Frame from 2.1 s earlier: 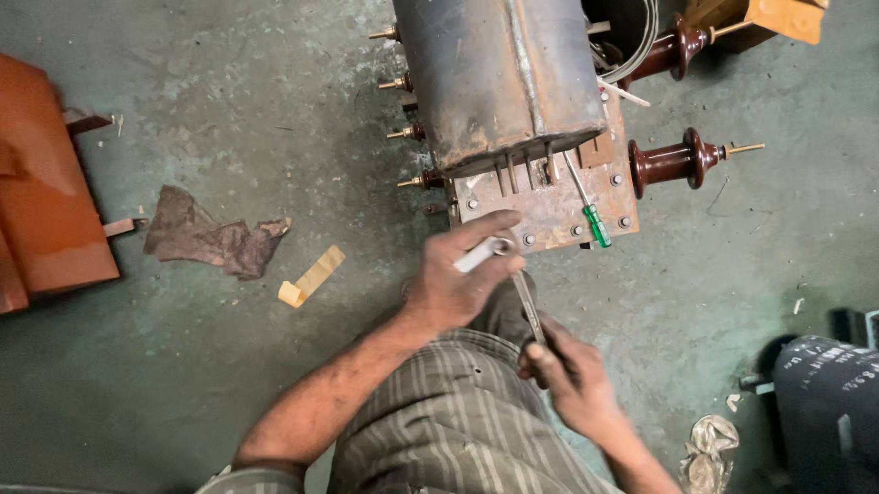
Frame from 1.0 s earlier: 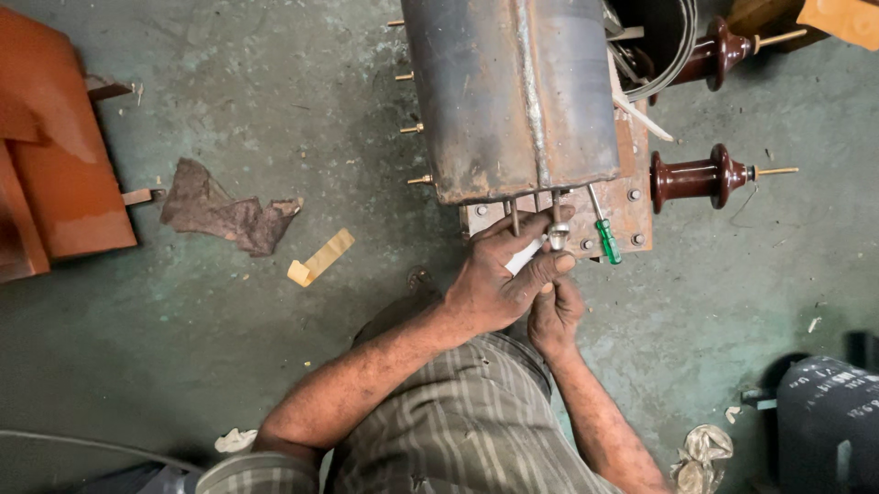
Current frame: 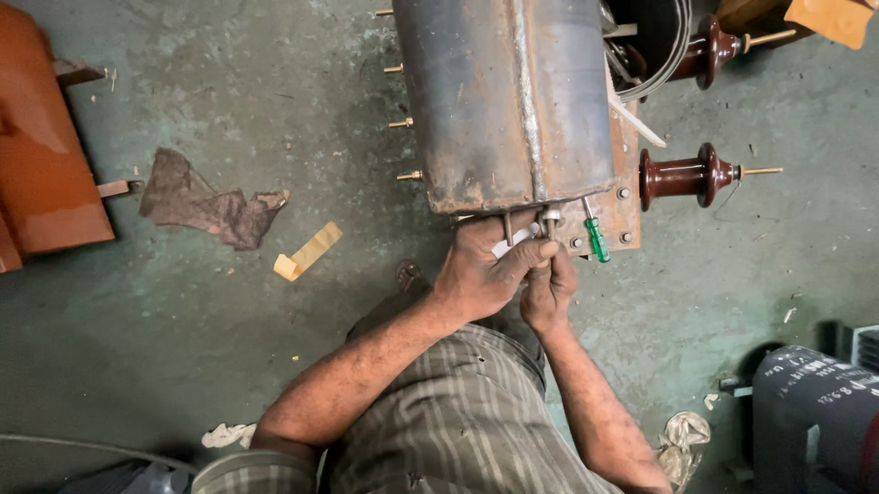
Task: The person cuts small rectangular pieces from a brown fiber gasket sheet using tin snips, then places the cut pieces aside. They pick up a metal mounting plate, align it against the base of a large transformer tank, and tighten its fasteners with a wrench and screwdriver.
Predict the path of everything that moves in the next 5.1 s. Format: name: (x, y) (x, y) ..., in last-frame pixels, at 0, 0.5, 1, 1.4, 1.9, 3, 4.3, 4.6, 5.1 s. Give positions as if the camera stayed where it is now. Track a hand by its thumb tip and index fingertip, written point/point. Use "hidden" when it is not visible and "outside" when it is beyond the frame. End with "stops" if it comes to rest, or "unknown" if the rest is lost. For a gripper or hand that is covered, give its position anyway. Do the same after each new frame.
steel ring wrench: (551, 233) (556, 228) (555, 232) (539, 263) (516, 248) (513, 261) (588, 362) (558, 383) (574, 355)
slotted silver mounting plate: (514, 242) (516, 237) (517, 238) (493, 266) (477, 258) (479, 241) (543, 317) (530, 328) (555, 305)
left hand: (549, 248)/(552, 210) (554, 243)/(556, 212) (553, 246)/(558, 212) (527, 272)/(534, 241) (510, 258)/(508, 229) (512, 240)/(514, 220) (451, 268)/(466, 264) (479, 278)/(489, 273) (492, 250)/(511, 252)
right hand: (539, 259)/(531, 253) (543, 269)/(531, 273) (541, 275)/(527, 285) (539, 280)/(523, 274) (511, 264)/(502, 259) (513, 274)/(497, 289) (519, 334)/(586, 307) (496, 343)/(572, 337) (519, 308)/(597, 309)

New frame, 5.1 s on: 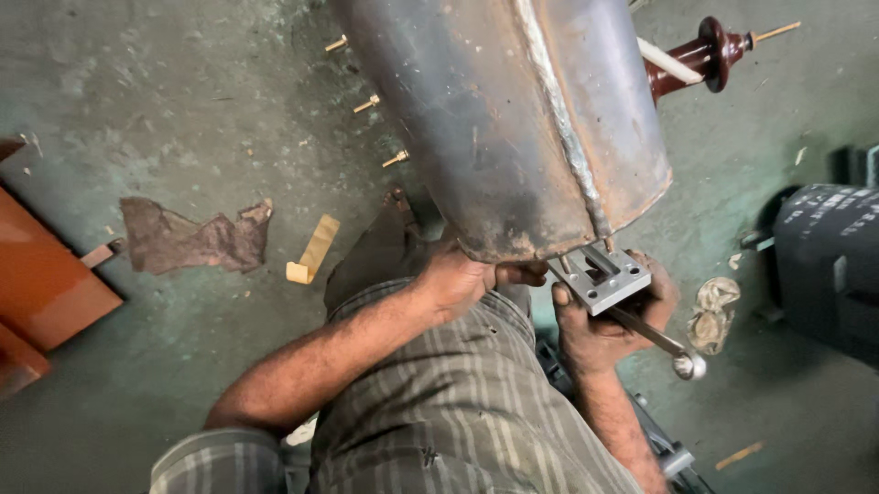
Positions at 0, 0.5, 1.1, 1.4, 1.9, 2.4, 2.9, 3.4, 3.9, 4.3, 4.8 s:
steel ring wrench: (632, 322) (640, 331) (656, 364) (672, 375) (682, 359) (674, 355) (663, 374) (684, 346) (604, 333) (576, 268) (636, 248)
slotted silver mounting plate: (597, 276) (611, 288) (630, 329) (629, 342) (662, 318) (655, 311) (638, 334) (670, 309) (583, 308) (492, 272) (494, 269)
left hand: (516, 237)/(533, 229) (515, 232)/(528, 219) (523, 246)/(538, 237) (527, 253)/(537, 236) (537, 250)/(547, 246) (531, 246)/(547, 229) (523, 259)/(538, 237) (543, 245)/(555, 237) (515, 238)/(524, 231) (520, 258)/(525, 250) (517, 216)/(528, 214)
right hand: (561, 290)/(641, 266) (567, 296)/(649, 267) (588, 319)/(660, 304) (620, 317)/(669, 318) (601, 300)/(678, 296) (593, 318)/(686, 291) (590, 341)/(684, 305) (597, 294)/(686, 285) (572, 332)/(613, 286) (633, 320)/(596, 266) (702, 293)/(665, 246)

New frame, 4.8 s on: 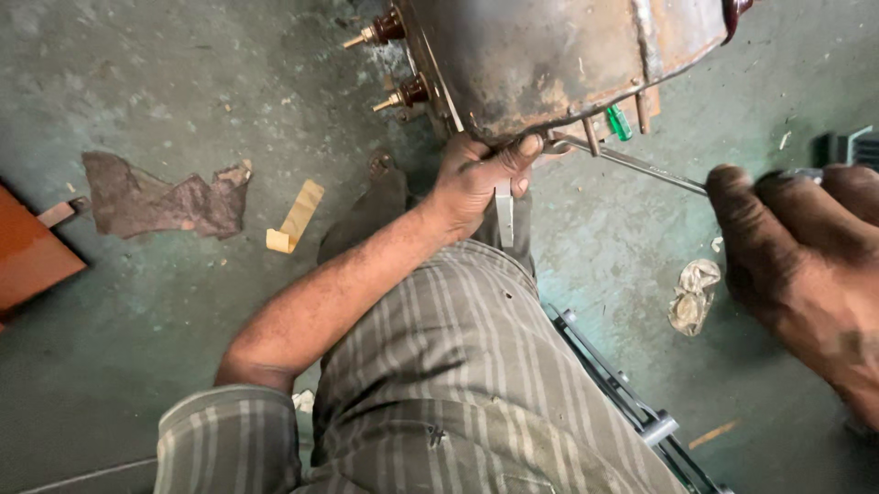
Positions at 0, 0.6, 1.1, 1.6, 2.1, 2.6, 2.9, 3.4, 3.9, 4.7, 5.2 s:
steel ring wrench: (673, 178) (650, 175) (629, 163) (618, 188) (613, 193) (663, 180) (723, 264) (650, 281) (684, 269) (682, 260) (676, 261)
slotted silver mounting plate: (504, 210) (505, 202) (504, 205) (516, 203) (514, 202) (504, 221) (525, 230) (621, 223) (658, 226) (672, 234) (646, 249)
left hand: (535, 146)/(545, 148) (516, 134)/(542, 121) (518, 137)/(540, 126) (516, 136)/(538, 125) (525, 158)/(543, 134) (491, 164)/(511, 160) (500, 188)/(516, 182) (534, 146)/(575, 149) (542, 163)/(562, 158) (542, 190)/(551, 173) (528, 206)/(541, 194)
right hand: (747, 228)/(714, 168) (669, 222)/(653, 195) (796, 261)/(743, 282) (794, 327)/(690, 319) (762, 325)/(679, 320) (877, 303)/(776, 297) (720, 306)/(803, 278) (587, 252)/(661, 207) (606, 242)/(702, 198) (609, 234)/(702, 184) (600, 254)/(691, 194)

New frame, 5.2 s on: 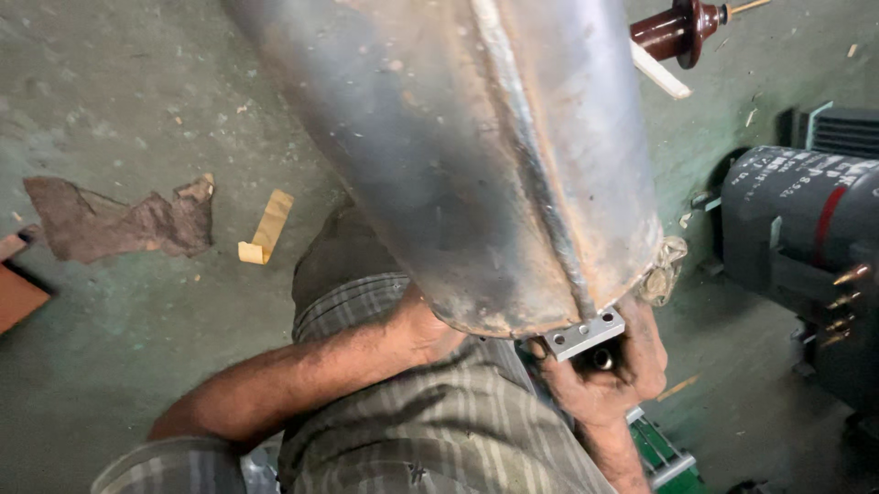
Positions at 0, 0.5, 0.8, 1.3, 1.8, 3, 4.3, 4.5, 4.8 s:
steel ring wrench: (603, 360) (601, 354) (619, 338) (503, 335) (446, 287) (534, 228) (523, 235) (517, 237) (525, 222)
slotted silver mounting plate: (582, 333) (547, 328) (465, 339) (456, 334) (415, 320) (425, 305) (428, 296) (420, 294) (433, 292)
left hand: (481, 280)/(494, 261) (445, 271)/(468, 254) (475, 270)/(496, 257) (515, 300)/(509, 295) (457, 277)/(457, 242) (459, 262)/(458, 225) (455, 256)/(449, 220) (446, 257)/(434, 225) (462, 256)/(454, 223)
right hand: (540, 349)/(618, 293) (561, 320)/(594, 292) (752, 361)/(720, 345) (506, 348)/(491, 330) (450, 297)/(420, 301) (541, 232)/(565, 229) (532, 238)/(549, 245) (526, 243)/(543, 250) (531, 229)/(551, 227)

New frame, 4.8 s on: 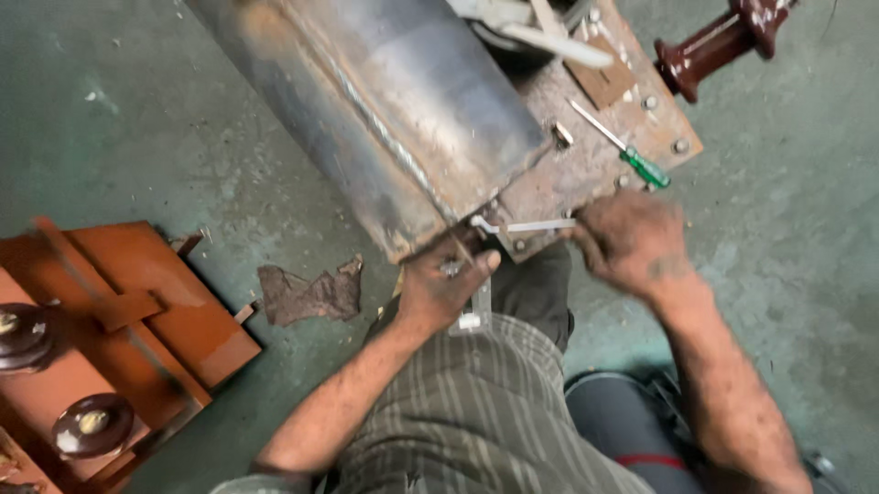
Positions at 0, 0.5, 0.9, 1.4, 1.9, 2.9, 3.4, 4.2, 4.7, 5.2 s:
steel ring wrench: (556, 224) (526, 279) (516, 268) (540, 280) (667, 381) (670, 364) (674, 377) (591, 399) (549, 390) (776, 327)
slotted silver mounting plate: (471, 296) (465, 308) (473, 311) (468, 322) (583, 305) (607, 320) (628, 327) (612, 345) (603, 355) (607, 320)
left hand: (493, 260)/(487, 233) (486, 258)/(493, 233) (498, 261)/(509, 234) (466, 266)/(485, 268) (518, 257)/(554, 247) (491, 267)/(519, 245) (532, 282)/(528, 255) (542, 324)/(547, 294) (562, 341)/(573, 314) (558, 287)/(571, 267)
right hand: (564, 230)/(585, 225) (538, 291)/(524, 315) (527, 277)/(494, 295) (541, 300)/(521, 318) (541, 328)/(622, 282) (555, 306)/(612, 291) (553, 323)/(629, 286) (574, 320)/(600, 286) (556, 325)/(582, 286) (712, 363)/(697, 298)

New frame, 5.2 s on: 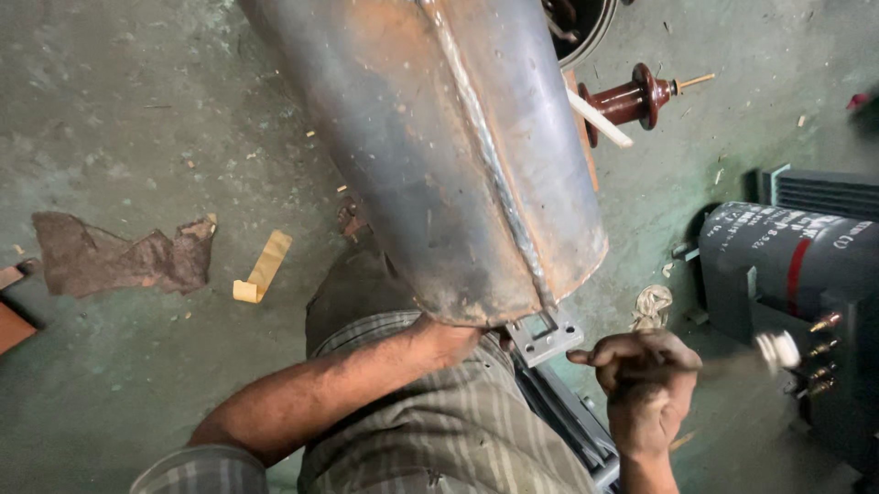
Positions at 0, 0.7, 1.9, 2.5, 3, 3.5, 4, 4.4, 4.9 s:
steel ring wrench: (694, 368) (545, 318) (531, 292) (532, 287) (503, 315) (508, 319) (519, 310) (551, 392) (597, 388)
slotted silver mounting plate: (541, 333) (490, 381) (508, 356) (512, 354) (465, 372) (465, 385) (468, 367) (510, 332) (557, 328)
left hand: (503, 301)/(512, 282) (490, 354)/(528, 326) (532, 312)/(536, 294) (534, 313)/(536, 293) (510, 346)/(525, 305) (511, 357)/(527, 295) (493, 325)/(511, 304) (486, 286)/(494, 276) (451, 267)/(477, 256)
right hand: (657, 393)/(633, 334) (557, 328)/(539, 325) (535, 309)/(522, 316) (530, 308)/(503, 300) (497, 330)/(457, 328) (499, 342)/(463, 347) (509, 332)/(485, 326) (487, 364)/(548, 322) (514, 334)/(588, 297)

